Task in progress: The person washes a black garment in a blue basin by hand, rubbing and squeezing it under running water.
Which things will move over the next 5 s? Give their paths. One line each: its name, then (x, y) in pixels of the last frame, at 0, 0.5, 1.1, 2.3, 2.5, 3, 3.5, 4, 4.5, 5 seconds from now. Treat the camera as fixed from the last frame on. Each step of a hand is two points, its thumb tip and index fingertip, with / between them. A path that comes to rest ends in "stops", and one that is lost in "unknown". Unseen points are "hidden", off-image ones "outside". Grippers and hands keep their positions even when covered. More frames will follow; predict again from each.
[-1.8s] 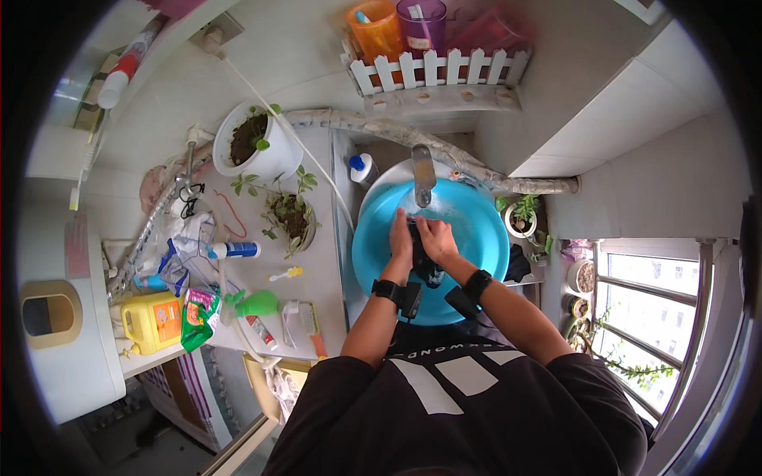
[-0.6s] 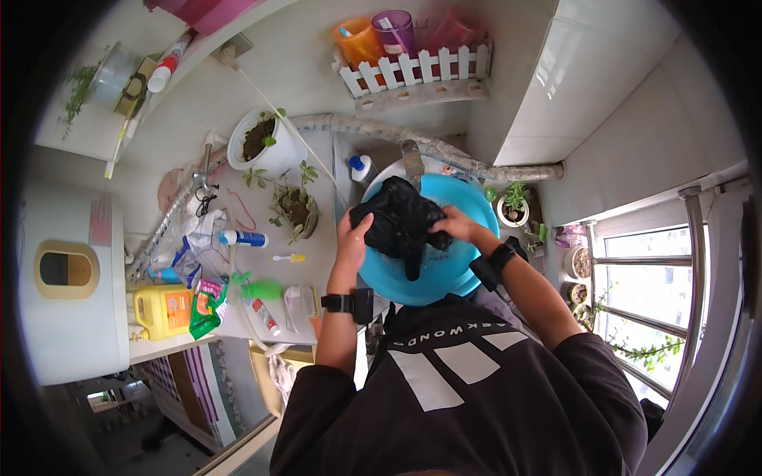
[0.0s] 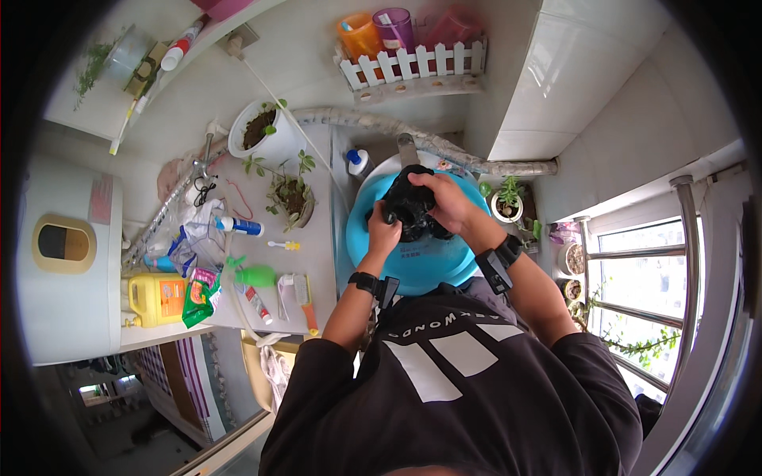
black garment: (412, 205) (409, 198) (426, 177) (416, 233) (413, 228) (426, 215) (432, 216) (412, 222) stops
left hand: (405, 215)/(396, 202) (382, 202)/(379, 184) (422, 236)/(402, 190) (387, 234)/(378, 231) (378, 223)/(377, 217) (403, 227)/(408, 217) (392, 212)/(396, 202) (348, 221)/(329, 206) (358, 270)/(359, 259) (211, 306)/(210, 300)
right hand: (419, 175)/(412, 184) (424, 220)/(425, 200) (447, 175)/(417, 169) (452, 223)/(458, 217) (449, 220)/(456, 209) (447, 197)/(428, 193) (453, 199)/(430, 196) (464, 214)/(455, 214) (443, 205)/(430, 202) (448, 212)/(436, 208)

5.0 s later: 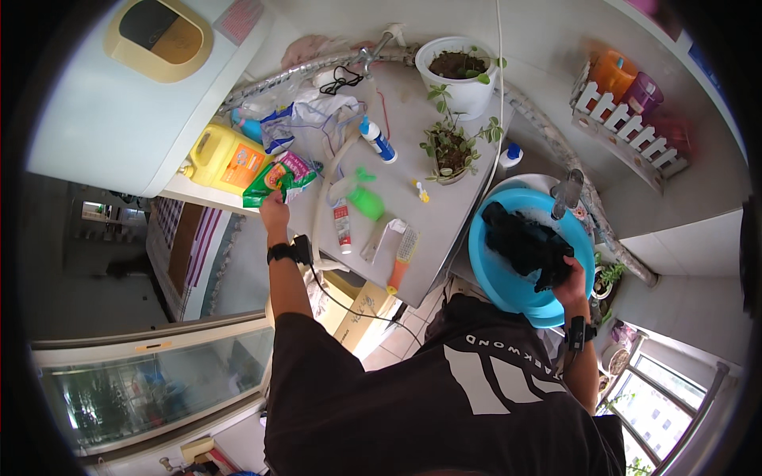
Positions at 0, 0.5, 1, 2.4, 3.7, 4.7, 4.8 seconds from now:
left hand: (278, 198)/(281, 192) (293, 183)/(293, 181) (292, 180)/(289, 179) (272, 195)/(273, 202) (533, 250)/(532, 241) (527, 214)/(535, 225) (536, 224)/(538, 229)
right hand: (567, 258)/(556, 245) (569, 271)/(562, 257) (563, 266)/(556, 253) (563, 259)/(548, 249) (548, 255)/(549, 252) (536, 228)/(532, 234) (539, 228)/(539, 233)

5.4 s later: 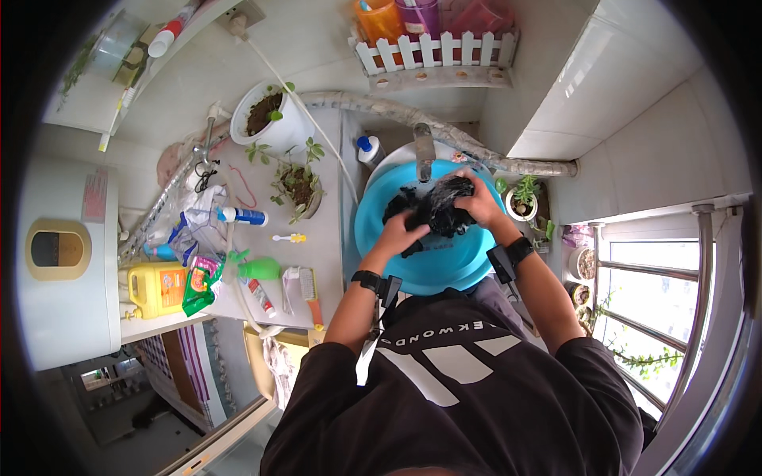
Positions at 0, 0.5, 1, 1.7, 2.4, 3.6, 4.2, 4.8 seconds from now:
black garment: (433, 209) (435, 224) (431, 216) (435, 227) (435, 226) (438, 220) (441, 231) (433, 235)
left hand: (427, 229)/(422, 206) (422, 201)/(427, 203) (406, 219)/(408, 196) (418, 197)/(428, 203) (419, 200)/(421, 205) (438, 219)/(432, 197) (436, 211)/(428, 210) (419, 193)/(427, 205)
right hand: (459, 205)/(448, 183) (436, 200)/(436, 194) (447, 219)/(442, 195) (427, 198)/(433, 202) (429, 196)/(437, 199) (436, 207)/(445, 192) (442, 209)/(447, 205) (429, 200)/(438, 209)

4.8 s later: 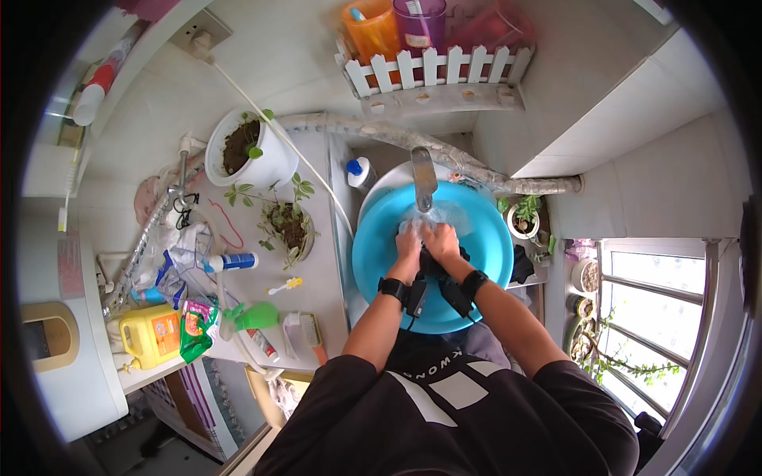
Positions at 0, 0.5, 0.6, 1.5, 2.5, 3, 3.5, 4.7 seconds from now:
black garment: (429, 259) (435, 241) (433, 245) (427, 252) (429, 254) (433, 254) (424, 265) (431, 256)
left hand: (409, 217)/(419, 227) (435, 262)/(425, 230) (433, 266)/(425, 236) (408, 210)/(418, 213) (418, 261)/(416, 246) (427, 241)/(407, 238) (414, 262)/(415, 247) (421, 223)/(423, 231)
right hand: (422, 225)/(431, 232) (438, 255)/(437, 219) (438, 260)/(434, 228) (420, 233)/(426, 217) (435, 254)/(434, 247) (443, 240)/(433, 219) (445, 263)/(440, 249) (426, 224)/(433, 228)

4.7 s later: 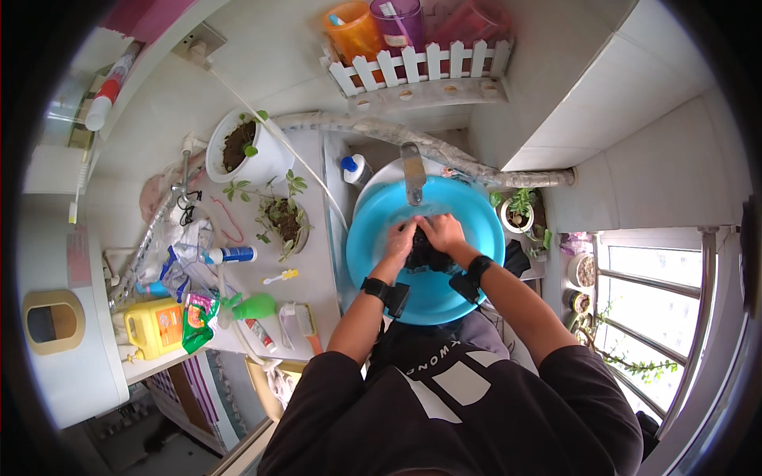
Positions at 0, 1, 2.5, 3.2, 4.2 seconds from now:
left hand: (415, 218)/(417, 226) (401, 202)/(413, 209) (402, 211)/(417, 222) (394, 206)/(398, 210) (399, 214)/(403, 219)

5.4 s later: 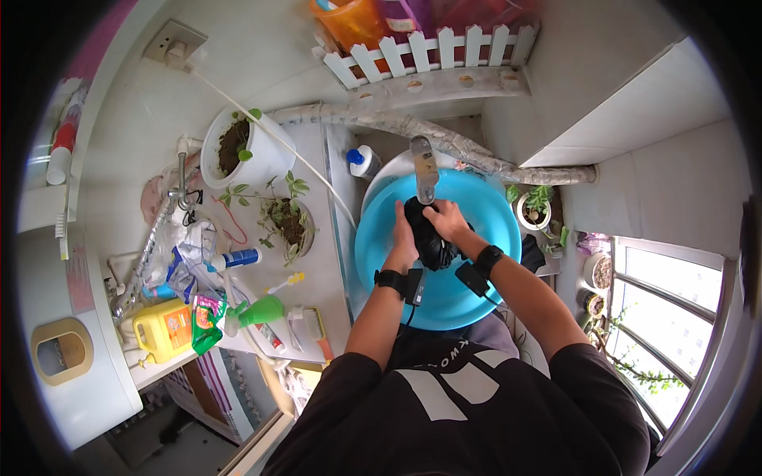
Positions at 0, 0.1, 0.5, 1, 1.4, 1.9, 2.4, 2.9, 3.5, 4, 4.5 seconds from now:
black garment: (429, 238) (431, 242) (436, 243) (439, 246) (432, 260) (441, 247) (437, 238) (443, 245) (429, 243) (427, 252) (440, 242)
left hand: (397, 203)/(422, 208) (398, 202)/(420, 208) (410, 228)/(406, 232) (426, 229)/(419, 213) (405, 211)/(421, 223) (421, 241)/(414, 236) (415, 219)/(426, 215) (419, 214)/(426, 227) (423, 232)/(414, 218) (405, 213)/(415, 219) (422, 257)/(408, 230)
right hand: (425, 211)/(425, 206) (418, 212)/(424, 214) (425, 220)/(429, 210) (432, 220)/(432, 205) (417, 223)/(419, 221) (446, 219)/(450, 209) (437, 216)/(432, 203) (434, 206)/(442, 213) (434, 218)/(427, 199) (413, 220)/(419, 220) (471, 240)/(451, 216)

